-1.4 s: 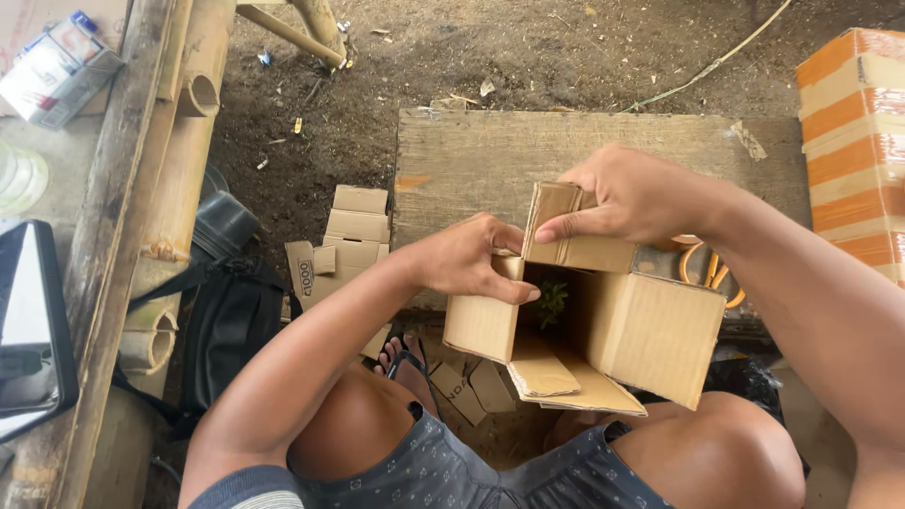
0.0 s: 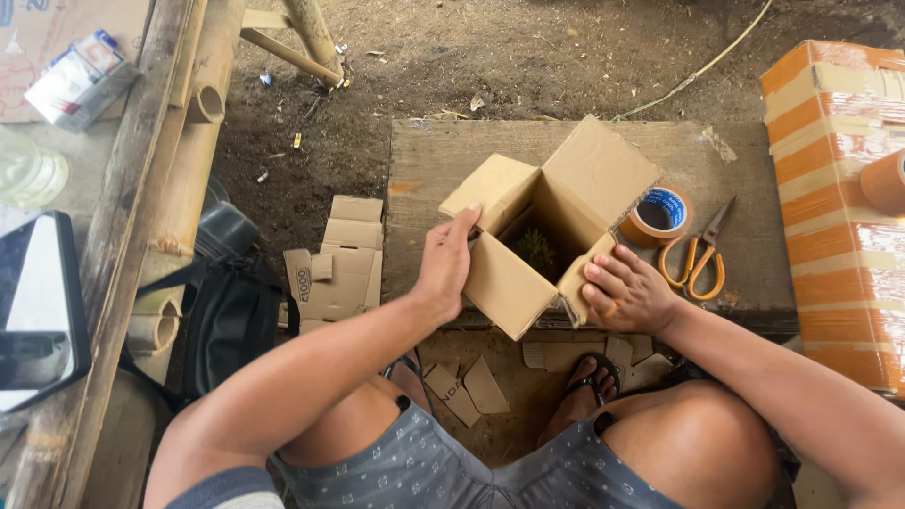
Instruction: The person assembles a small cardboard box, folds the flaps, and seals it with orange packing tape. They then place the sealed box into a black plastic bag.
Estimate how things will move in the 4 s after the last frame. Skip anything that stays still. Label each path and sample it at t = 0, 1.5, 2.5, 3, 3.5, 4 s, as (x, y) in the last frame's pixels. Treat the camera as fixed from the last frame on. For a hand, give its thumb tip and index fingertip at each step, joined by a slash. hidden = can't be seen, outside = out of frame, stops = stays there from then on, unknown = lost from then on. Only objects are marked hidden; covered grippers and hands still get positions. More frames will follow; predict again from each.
small cardboard box: (537, 243) (550, 265) (584, 264) (512, 278) (521, 280) (550, 267)
left hand: (473, 209)/(482, 234) (504, 334)/(538, 236) (517, 260)/(591, 231) (506, 317)/(501, 239) (504, 326)/(517, 266) (518, 295)/(545, 266)
right hand: (575, 297)/(569, 276) (576, 345)/(565, 320) (563, 317)/(554, 285) (516, 330)/(515, 301) (529, 318)/(516, 281) (629, 235)/(596, 211)

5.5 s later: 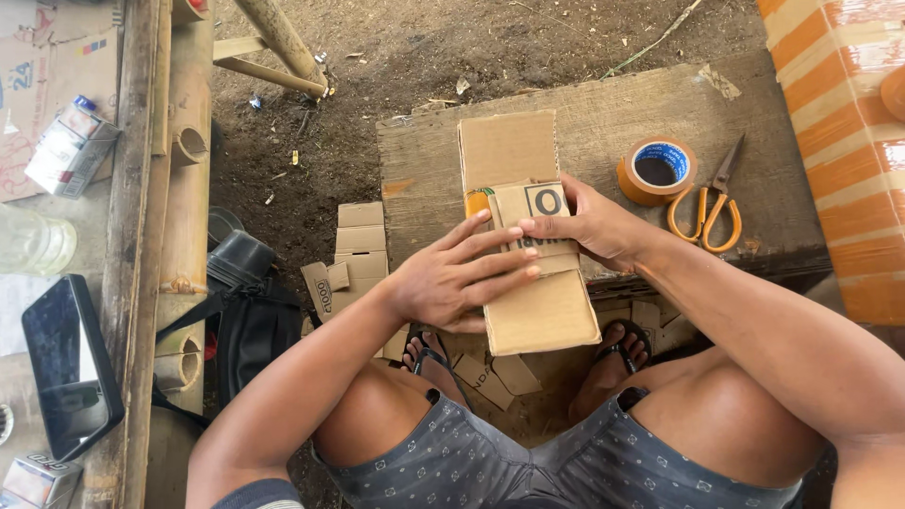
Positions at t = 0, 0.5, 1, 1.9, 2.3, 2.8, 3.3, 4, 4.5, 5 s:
small cardboard box: (523, 233) (516, 203) (516, 197) (514, 225) (516, 223) (525, 237) (530, 239) (548, 213) (492, 194) (461, 132)
left hand: (495, 317)/(530, 271) (513, 220)/(526, 205) (513, 180)/(513, 168) (515, 243)/(469, 174) (500, 228)/(467, 155) (488, 235)/(487, 205) (526, 264)/(509, 247) (571, 257)/(523, 192) (486, 204)/(457, 161) (492, 142)/(435, 125)
right hand: (529, 224)/(520, 187) (590, 240)/(575, 139) (550, 183)/(534, 152) (548, 220)/(541, 183) (555, 231)/(545, 152) (553, 227)/(545, 196) (582, 221)/(570, 216) (572, 175)/(539, 151) (501, 182)/(490, 157) (463, 76)/(441, 59)

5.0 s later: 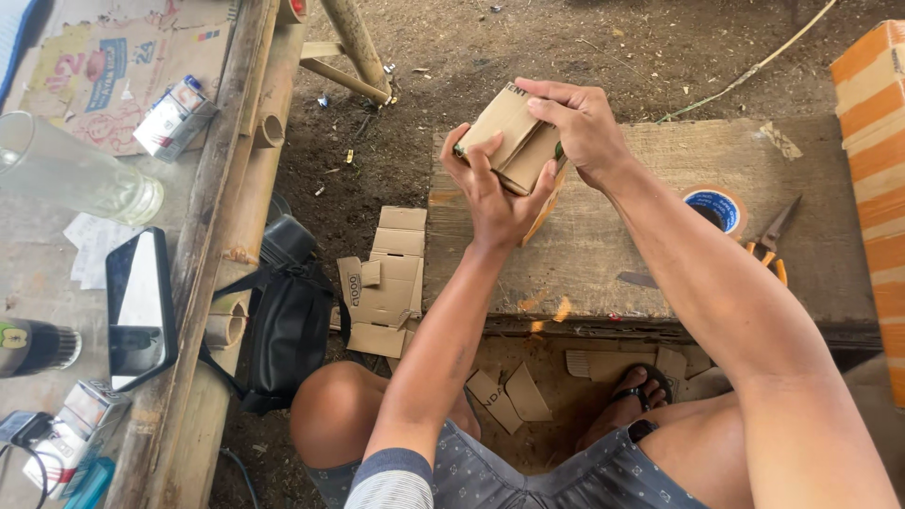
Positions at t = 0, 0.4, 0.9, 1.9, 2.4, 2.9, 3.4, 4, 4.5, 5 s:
small cardboard box: (518, 153) (526, 184) (539, 183) (535, 178) (509, 203) stops
orange packing tape roll: (711, 213) (711, 213) (711, 213) (575, 70) (510, 109) (511, 126) (508, 125) (502, 119) (491, 120) (500, 116)
left hand: (549, 166)/(498, 142) (534, 122)/(515, 100) (571, 173)/(555, 119) (544, 205)/(520, 171) (461, 134)/(452, 128) (512, 60)/(514, 63) (521, 33)/(504, 39) (490, 123)/(493, 128) (482, 130)/(489, 143) (492, 149)/(480, 153)
right hand: (532, 102)/(513, 83) (547, 119)/(527, 98) (560, 121)/(547, 111) (626, 91)/(603, 85) (557, 113)/(541, 105) (563, 109)/(536, 108) (544, 113)/(540, 124) (501, 142)/(533, 117) (499, 137)/(531, 122) (524, 139)/(536, 111)

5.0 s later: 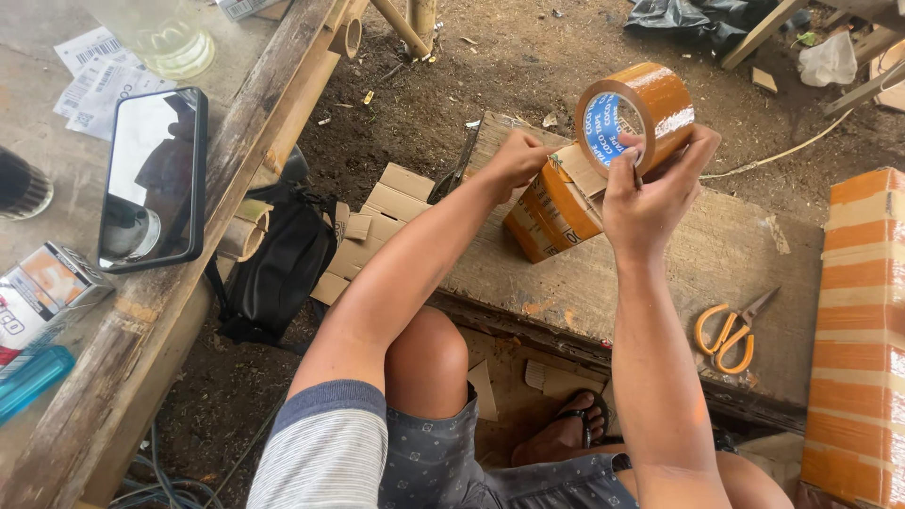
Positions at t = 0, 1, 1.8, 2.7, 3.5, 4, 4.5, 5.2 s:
small cardboard box: (554, 208) (554, 208) (556, 218) (581, 200) (612, 189) (617, 184) (600, 182) (607, 170)
orange packing tape roll: (633, 120) (657, 121) (656, 133) (709, 219) (662, 262) (644, 259) (640, 272) (615, 267)
small metal blade: (668, 323) (668, 323) (668, 323) (668, 323) (668, 323) hidden hidden (665, 305)
left hand: (564, 149)/(545, 147) (532, 270)/(537, 270) (610, 199)/(601, 168) (612, 224)/(629, 121) (644, 226)/(664, 143) (636, 223)/(683, 191) (593, 228)/(629, 199) (580, 256)/(636, 220)
right hand: (633, 152)/(664, 130) (641, 144)/(679, 136) (706, 127)/(664, 162) (681, 171)/(690, 210) (652, 218)/(640, 239) (650, 222)/(627, 228) (648, 251)/(628, 255) (647, 315)/(656, 299)

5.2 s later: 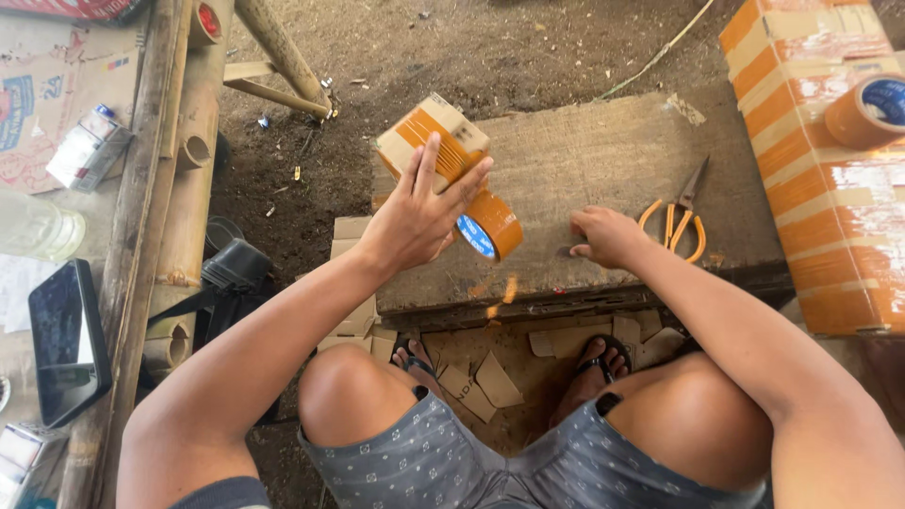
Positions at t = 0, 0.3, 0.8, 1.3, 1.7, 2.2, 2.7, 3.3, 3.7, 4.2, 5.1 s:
small cardboard box: (431, 153) (428, 162) (428, 162) (428, 162) (428, 162) (428, 162) (422, 165) (413, 184) (422, 189) (449, 187) (420, 153)
orange packing tape roll: (488, 228) (486, 232) (482, 230) (482, 230) (499, 232) (491, 236) (468, 315) (445, 336) (455, 350) (455, 346) (501, 193)
small metal blade: (577, 233) (567, 241) (493, 192) (573, 196) stops
left hand: (455, 233)/(482, 180) (463, 235)/(471, 181) (493, 271)/(486, 211) (497, 265)/(484, 212) (510, 257)/(473, 202) (501, 241)/(487, 202) (482, 326)/(495, 262) (455, 358)/(497, 293) (462, 374)/(507, 314) (464, 371)/(504, 309) (475, 102)/(472, 67)
right hand: (570, 250)/(573, 231) (566, 240)/(567, 236) (508, 196)/(490, 193) (539, 185)/(547, 174) (512, 210)/(497, 215) (456, 198)/(435, 94) (441, 217)/(430, 122) (419, 208)/(390, 137) (385, 200)/(382, 117) (395, 158)/(434, 101) (507, 244)/(506, 206)

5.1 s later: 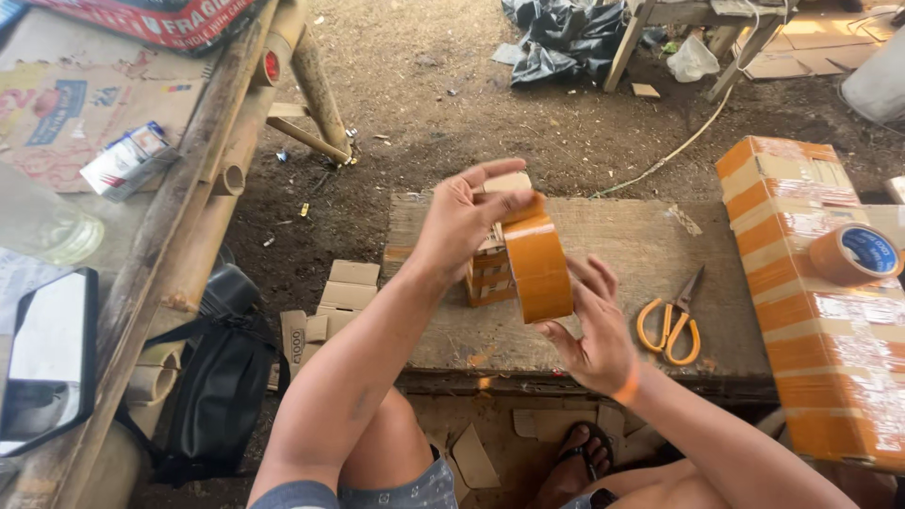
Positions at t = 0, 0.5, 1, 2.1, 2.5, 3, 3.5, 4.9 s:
small cardboard box: (493, 254) (493, 254) (493, 254) (500, 218) (507, 214) (502, 219) (486, 224) (477, 234)
orange packing tape roll: (539, 276) (525, 302) (532, 289) (540, 289) (534, 282) (524, 292) (523, 302) (513, 304)
small metal blade: (581, 282) (581, 282) (581, 282) (581, 282) (581, 282) (581, 282) (581, 282) (558, 243)
left hand: (530, 191)/(528, 159) (496, 148)/(480, 128) (492, 145)/(486, 140) (455, 172)/(474, 186) (494, 266)/(522, 186) (493, 266)/(525, 208) (485, 273)/(518, 239) (527, 340)/(510, 276)
right hand: (539, 326)/(541, 289) (533, 300)/(513, 297) (538, 283)/(521, 287) (548, 289)/(535, 294) (541, 277)/(534, 294) (531, 286)/(525, 302) (532, 290)/(521, 295) (556, 251)/(546, 247)

